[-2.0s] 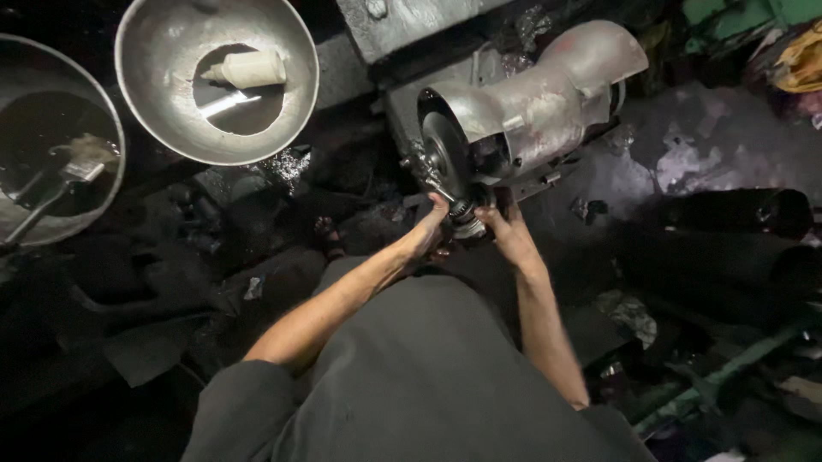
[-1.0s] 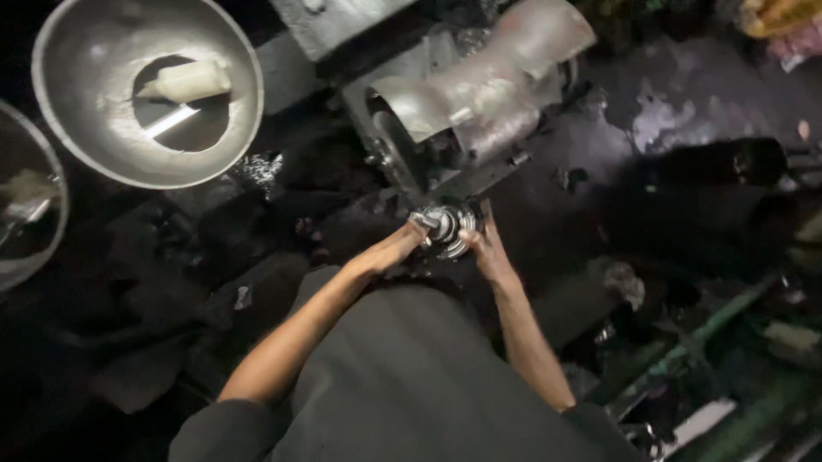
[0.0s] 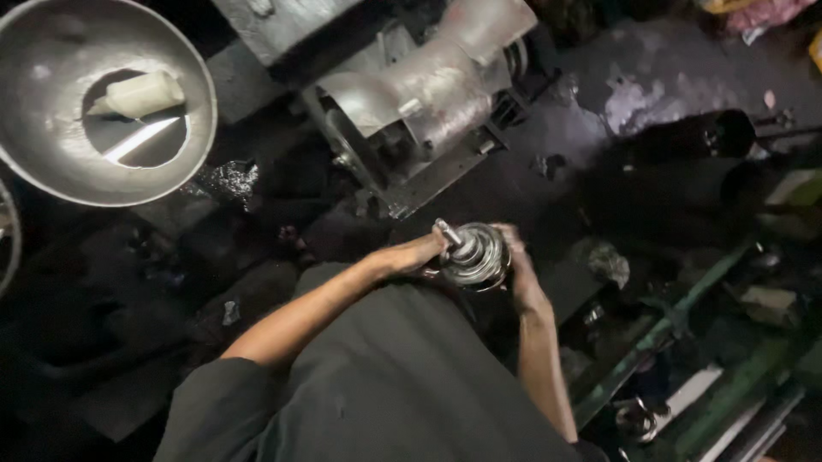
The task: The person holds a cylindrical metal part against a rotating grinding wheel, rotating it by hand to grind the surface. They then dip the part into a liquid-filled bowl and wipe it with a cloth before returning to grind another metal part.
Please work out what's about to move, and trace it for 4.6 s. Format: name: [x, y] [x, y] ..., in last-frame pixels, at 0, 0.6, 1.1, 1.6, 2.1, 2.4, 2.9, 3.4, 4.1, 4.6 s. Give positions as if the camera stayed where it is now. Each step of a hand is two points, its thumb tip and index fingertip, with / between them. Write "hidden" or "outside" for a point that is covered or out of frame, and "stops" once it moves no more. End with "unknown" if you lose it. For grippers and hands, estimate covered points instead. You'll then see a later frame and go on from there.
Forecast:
metal crankshaft assembly: [474, 255] [427, 209] [431, 208] [471, 263] [444, 289] [403, 299] [375, 295] [348, 262] [341, 245] [336, 264]
left hand: [442, 234]/[466, 241] [378, 201]/[422, 219] [383, 190]/[427, 224] [426, 255]/[452, 249] [392, 264]/[424, 265] [386, 253]/[413, 276] [352, 285]/[383, 268] [338, 278]/[330, 241] [324, 225]/[339, 222] [328, 247]/[340, 238]
right hand: [513, 243]/[494, 234] [434, 219]/[435, 184] [441, 210]/[444, 192] [510, 272]/[483, 228] [482, 297]/[451, 245] [415, 302]/[396, 258] [380, 295]/[356, 249] [373, 255]/[369, 239] [362, 259]/[374, 233] [358, 241]/[358, 233]

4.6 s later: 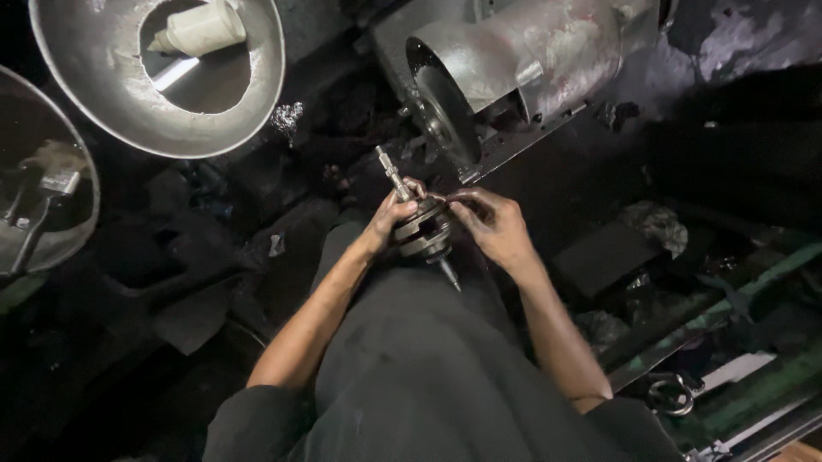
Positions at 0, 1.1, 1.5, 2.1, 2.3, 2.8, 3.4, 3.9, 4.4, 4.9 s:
metal crankshaft assembly: [421, 227] [442, 205] [444, 184] [449, 188] [453, 186] [449, 194] stops
left hand: [413, 208]/[421, 196] [432, 195]/[427, 179] [417, 205]/[426, 156] [440, 186]/[452, 177] [446, 178]/[460, 179] [445, 201]/[445, 175] [432, 211]/[442, 169] [440, 187]/[441, 194] [444, 177]/[452, 188] [445, 213]/[451, 180]
right hand: [452, 207]/[451, 197] [424, 229]/[460, 179] [436, 207]/[441, 191] [457, 197]/[462, 210] [469, 194]/[471, 208] [451, 214]/[470, 190] [466, 197]/[460, 211] [477, 183]/[473, 219] [486, 182]/[476, 219] [459, 208]/[465, 186]

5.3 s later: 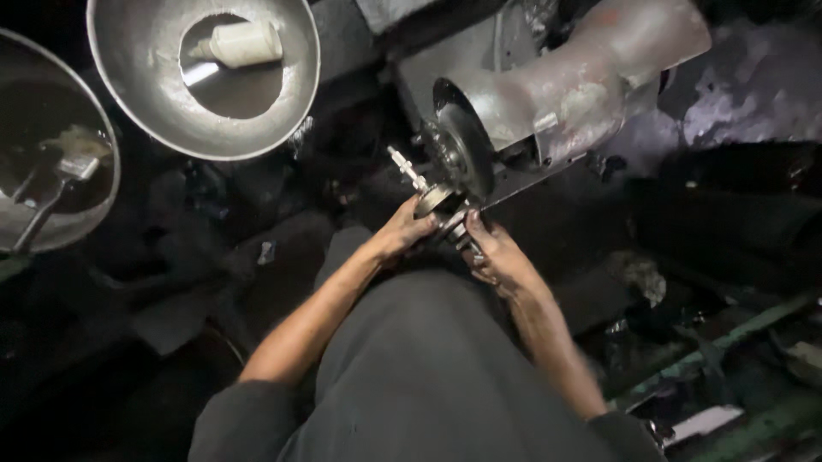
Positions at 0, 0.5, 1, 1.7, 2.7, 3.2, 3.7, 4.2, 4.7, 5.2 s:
left hand: [437, 217]/[440, 195] [448, 207]/[446, 212] [447, 238]/[436, 198] [441, 207]/[440, 203] [448, 233]/[444, 205] [435, 214]/[435, 200] [446, 199]/[449, 201] [446, 240]/[438, 197] [442, 214]/[443, 193] [441, 202]/[444, 197]
right hand: [474, 211]/[460, 236] [480, 213]/[467, 246] [436, 257]/[472, 215] [465, 208]/[463, 233] [450, 234]/[472, 207] [471, 205]/[455, 234] [485, 201]/[468, 231] [449, 245]/[467, 219] [479, 205]/[464, 239] [478, 206]/[469, 240]

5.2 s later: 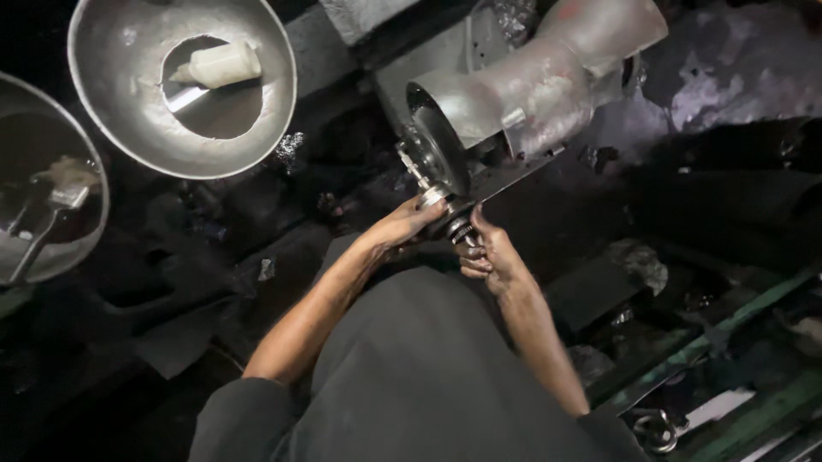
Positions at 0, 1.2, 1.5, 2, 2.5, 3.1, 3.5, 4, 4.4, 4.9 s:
metal crankshaft assembly: [447, 213] [451, 211] [452, 210] [435, 212] [437, 201] [442, 199] [379, 208] [383, 239] [410, 232] [355, 271]
left hand: [444, 202]/[447, 197] [438, 201]/[444, 206] [438, 197]/[441, 206] [424, 229]/[428, 190] [432, 198]/[432, 197] [437, 194]/[440, 194] [397, 241]/[358, 187] [369, 273]/[373, 225] [333, 229]/[384, 216] [332, 231]/[373, 211]
right hand: [481, 205]/[473, 240] [480, 208]/[462, 231] [485, 204]/[470, 236] [475, 200]/[453, 230] [473, 194]/[458, 227] [474, 201]/[462, 227] [421, 226]/[432, 189] [401, 191]/[369, 207] [433, 193]/[398, 202] [350, 265]/[365, 232]

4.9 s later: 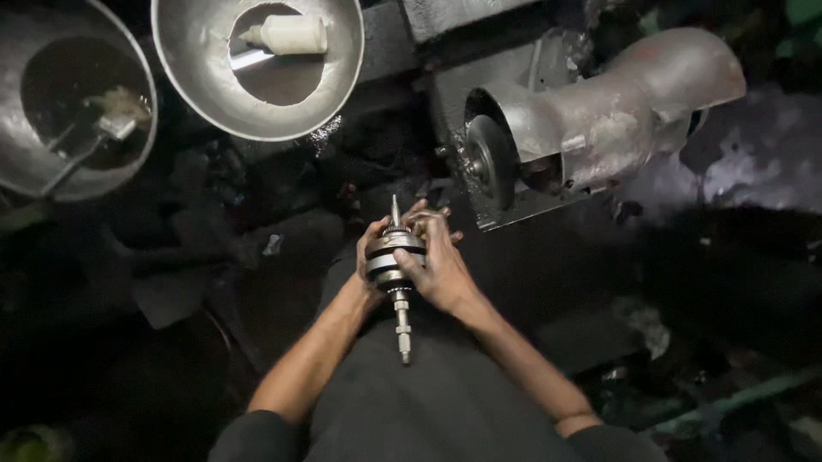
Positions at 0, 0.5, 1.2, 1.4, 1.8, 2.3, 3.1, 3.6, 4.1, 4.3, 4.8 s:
metal crankshaft assembly: [397, 261] [414, 233] [448, 224] [448, 226] [450, 226] [446, 222] [448, 218] [456, 221] stops
left hand: [382, 217]/[424, 206] [401, 208]/[423, 196] [435, 227]/[447, 217] [442, 227]/[447, 229] [450, 219]/[448, 224] [427, 243]/[448, 208] [452, 224]/[456, 214] [445, 243]/[459, 211] [469, 225]/[468, 236] [474, 220]/[462, 244] [450, 235]/[456, 213]
right hand: [397, 253]/[415, 224] [415, 259]/[438, 232] [436, 250]/[468, 230] [438, 251]/[461, 231] [445, 252]/[456, 244] [440, 248]/[454, 233] [452, 243]/[462, 250] [458, 255]/[460, 248] [462, 241]/[469, 255] [467, 241]/[464, 253] [470, 240]/[467, 248]

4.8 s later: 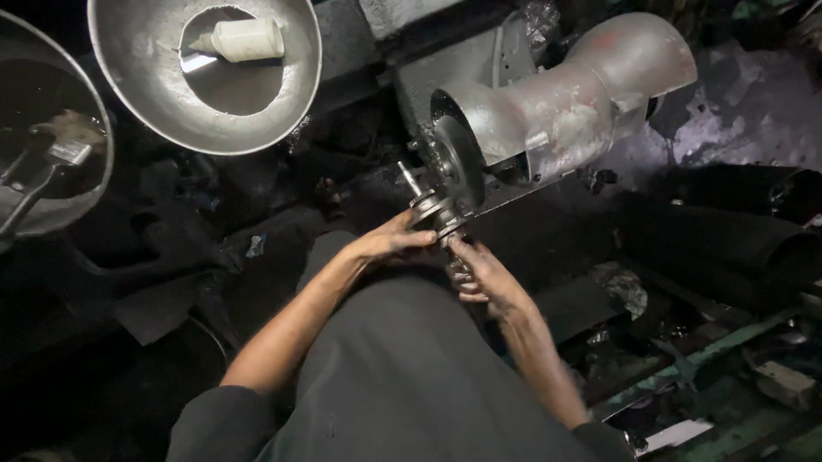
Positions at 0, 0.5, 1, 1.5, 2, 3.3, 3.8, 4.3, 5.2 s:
metal crankshaft assembly: [438, 219] [442, 224] [450, 232] [439, 221] [442, 226] [445, 223] [446, 222] [445, 227] [451, 255]
left hand: [433, 236]/[438, 213] [452, 224]/[454, 220] [454, 257]/[447, 219] [446, 237]/[449, 222] [452, 236]/[455, 227] [456, 237]/[452, 235] [436, 254]/[448, 208] [455, 240]/[462, 231] [411, 244]/[427, 226]
right hand: [452, 241]/[450, 248] [460, 235]/[458, 253] [465, 250]/[476, 239] [465, 228]/[460, 259] [466, 234]/[469, 271] [473, 228]/[467, 261] [475, 230]/[464, 263] [479, 238]/[467, 264] [464, 281]/[465, 222]

